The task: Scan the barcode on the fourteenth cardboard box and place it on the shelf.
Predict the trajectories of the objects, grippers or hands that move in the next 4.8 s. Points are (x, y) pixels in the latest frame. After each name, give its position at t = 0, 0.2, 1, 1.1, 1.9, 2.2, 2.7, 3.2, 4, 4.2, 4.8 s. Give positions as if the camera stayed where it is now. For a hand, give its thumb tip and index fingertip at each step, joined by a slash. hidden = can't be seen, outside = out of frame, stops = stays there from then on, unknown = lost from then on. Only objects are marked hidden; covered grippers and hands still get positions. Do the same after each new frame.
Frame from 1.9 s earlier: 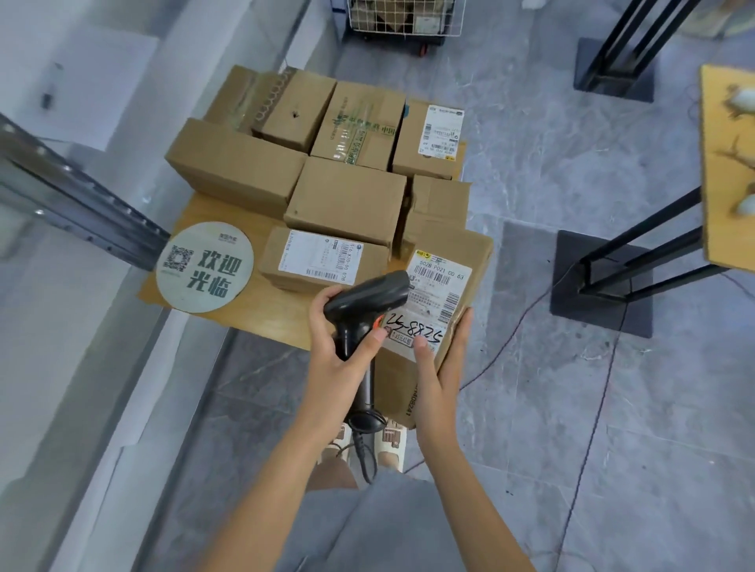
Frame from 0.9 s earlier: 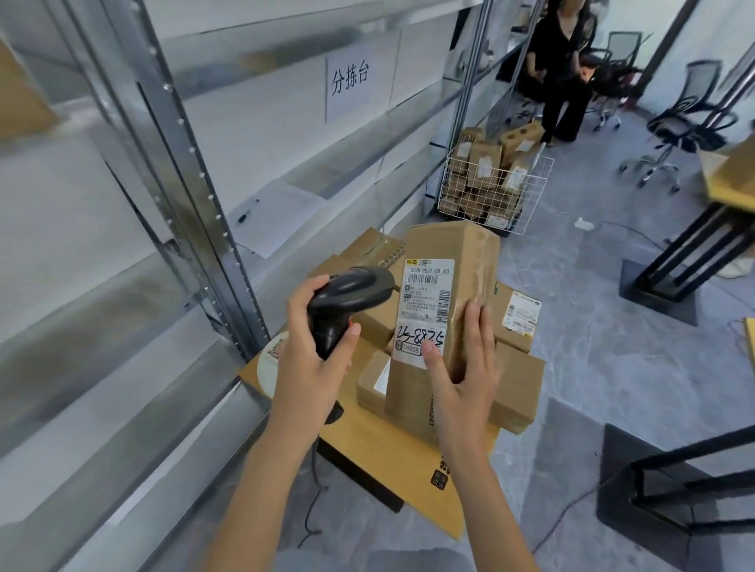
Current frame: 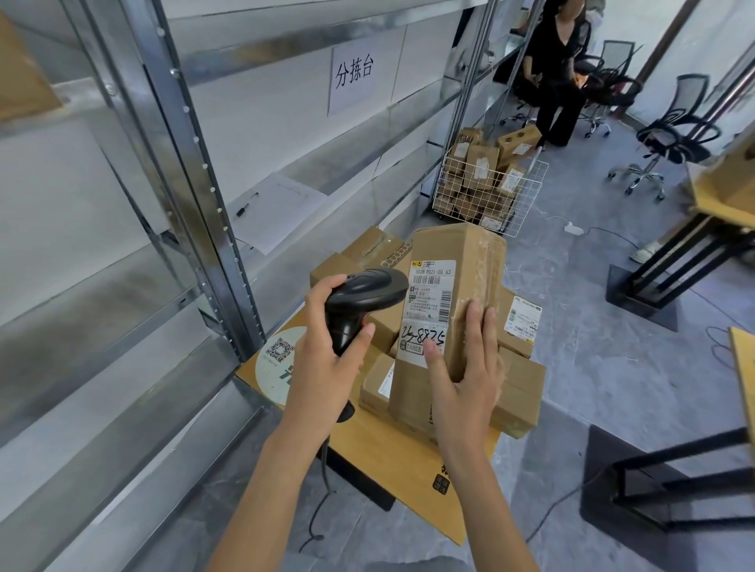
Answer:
black handheld barcode scanner: (354, 303) (355, 303) (222, 308) (195, 312) outside hidden hidden hidden hidden hidden hidden
long cardboard box with handwritten 5288 on its label: (444, 324) (447, 321) (308, 307) (272, 306) outside hidden hidden hidden hidden hidden hidden
left hand: (371, 324)/(349, 278) (373, 323)/(349, 279) (251, 311)/(201, 279) (225, 317)/(174, 283) outside unknown
right hand: (425, 341)/(477, 301) (428, 339)/(480, 299) (330, 310)/(363, 276) (296, 311)/(334, 269) outside outside unknown

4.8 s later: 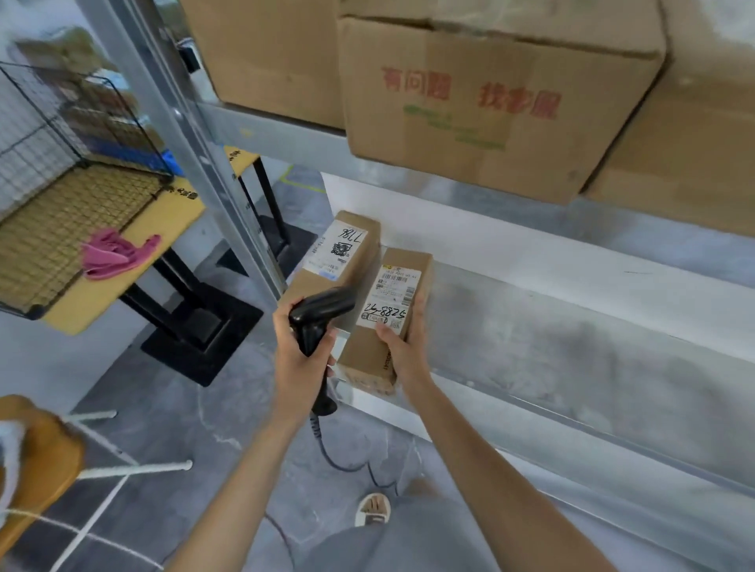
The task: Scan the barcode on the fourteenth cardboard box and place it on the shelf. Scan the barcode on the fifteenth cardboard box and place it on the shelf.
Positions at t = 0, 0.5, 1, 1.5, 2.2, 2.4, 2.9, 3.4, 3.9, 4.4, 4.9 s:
black handheld barcode scanner: (314, 318) (303, 301) (309, 294) (479, 297) outside hidden hidden hidden hidden hidden hidden
long cardboard box with handwritten 5288 on its label: (385, 317) (369, 274) (371, 271) (395, 287) hidden hidden hidden hidden hidden hidden hidden
left hand: (330, 329)/(306, 301) (315, 317)/(296, 286) (319, 309)/(299, 278) (482, 316)/(483, 276) unknown
right hand: (377, 323)/(418, 292) (367, 286)/(395, 265) (367, 286)/(395, 265) (503, 321)/(529, 303) unknown

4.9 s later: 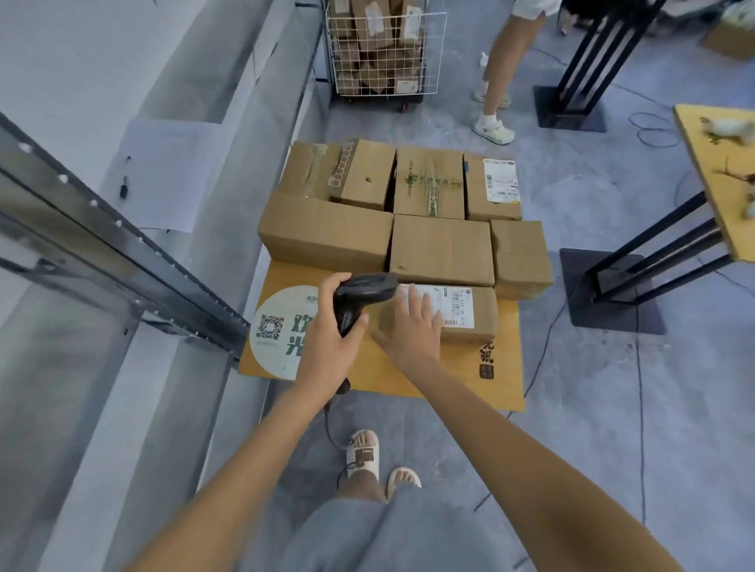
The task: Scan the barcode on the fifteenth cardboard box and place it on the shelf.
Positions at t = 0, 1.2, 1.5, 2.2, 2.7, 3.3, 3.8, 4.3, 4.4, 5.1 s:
black handheld barcode scanner: (356, 296) (384, 318) (366, 338) (323, 331) (314, 330) (250, 219) (259, 208) (259, 212) (258, 211) (248, 212)
oblong cardboard box with large white label: (444, 311) (427, 345) (415, 360) (379, 337) (375, 336) (385, 234) (389, 218) stops
left hand: (366, 313)/(353, 274) (395, 330)/(379, 297) (379, 350)/(359, 320) (338, 336)/(310, 317) (330, 337)/(301, 316) (277, 235)/(227, 190) (292, 230)/(241, 172) (294, 235)/(239, 178) (293, 234)/(238, 176) (281, 235)/(229, 180)
right hand: (371, 326)/(400, 286) (411, 354)/(455, 328) (401, 373)/(439, 342) (351, 357)/(382, 313) (356, 359)/(383, 313) (365, 259)/(414, 197) (366, 246)/(420, 178) (368, 243)/(422, 176) (367, 242)/(423, 175) (361, 240)/(417, 174)

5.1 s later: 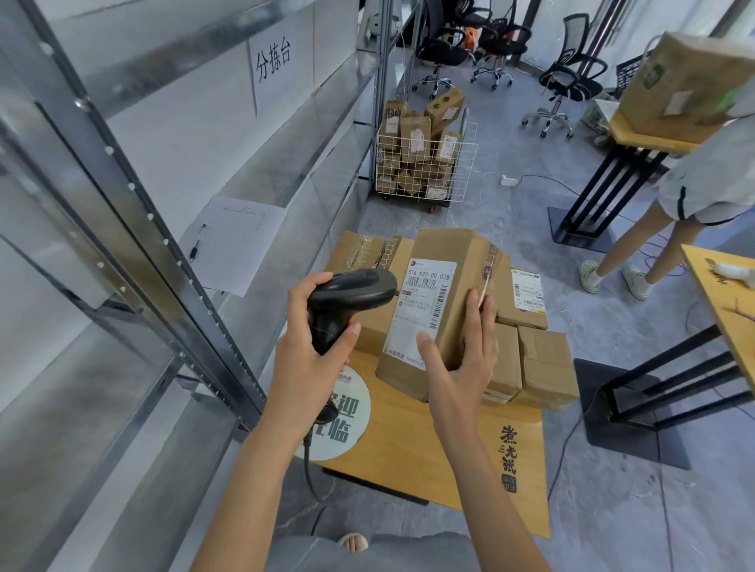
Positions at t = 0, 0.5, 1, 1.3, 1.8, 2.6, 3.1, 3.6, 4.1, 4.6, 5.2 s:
black handheld barcode scanner: (340, 301) (273, 327) outside outside hidden hidden hidden hidden hidden hidden hidden
oblong cardboard box with large white label: (438, 313) (387, 321) (348, 447) outside hidden hidden hidden hidden hidden hidden hidden
left hand: (357, 322)/(337, 276) (299, 346)/(264, 301) (203, 566)/outside unknown
right hand: (420, 335)/(477, 288) (379, 344)/(425, 289) (324, 444)/(342, 355) outside/(242, 490) unknown

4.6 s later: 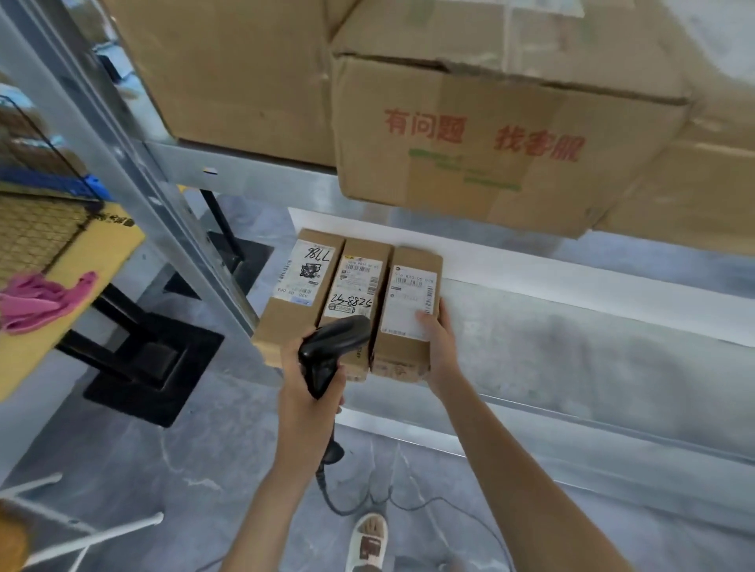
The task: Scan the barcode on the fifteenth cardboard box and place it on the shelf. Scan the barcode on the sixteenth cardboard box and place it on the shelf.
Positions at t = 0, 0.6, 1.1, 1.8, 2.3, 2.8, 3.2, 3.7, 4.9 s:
black handheld barcode scanner: (327, 348) (511, 366) outside hidden hidden hidden hidden hidden hidden
oblong cardboard box with large white label: (408, 311) (434, 322) hidden hidden hidden hidden hidden hidden hidden
left hand: (339, 369)/(322, 336) (513, 387)/(519, 345) outside unknown
right hand: (413, 312)/(425, 294) (538, 408)/(555, 396) outside unknown

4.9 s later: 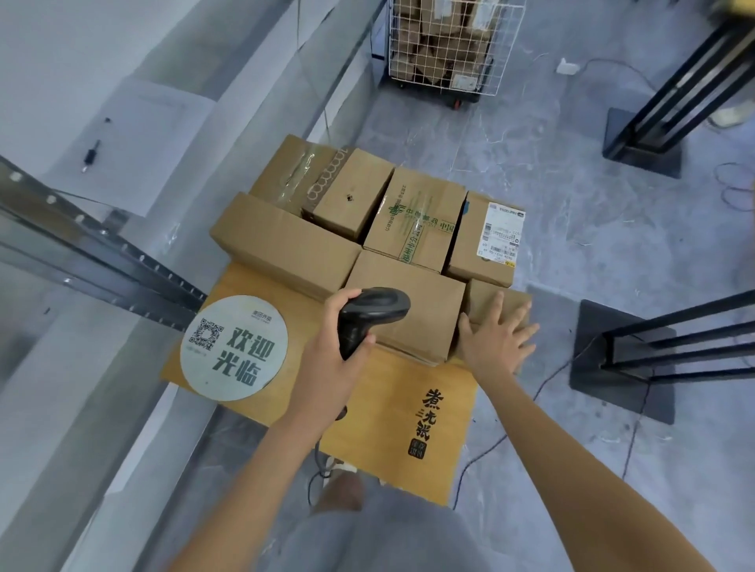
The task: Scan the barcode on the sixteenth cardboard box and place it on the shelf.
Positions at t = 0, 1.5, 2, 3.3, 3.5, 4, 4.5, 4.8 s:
black handheld barcode scanner: (365, 314) (364, 321) (336, 312) (361, 328) (357, 330) (352, 334) (343, 335) (342, 335)
small taped cardboard box: (495, 313) (444, 332) (430, 326) (465, 317) stops
left hand: (374, 334)/(365, 289) (393, 332)/(347, 296) (375, 322)/(314, 286) (385, 344)/(350, 307) (382, 347)/(346, 312) (378, 348)/(341, 313) (370, 349)/(331, 317) (369, 349)/(330, 321)
right hand: (462, 316)/(501, 295) (402, 349)/(483, 285) (432, 346)/(476, 259) (438, 347)/(523, 266) stops

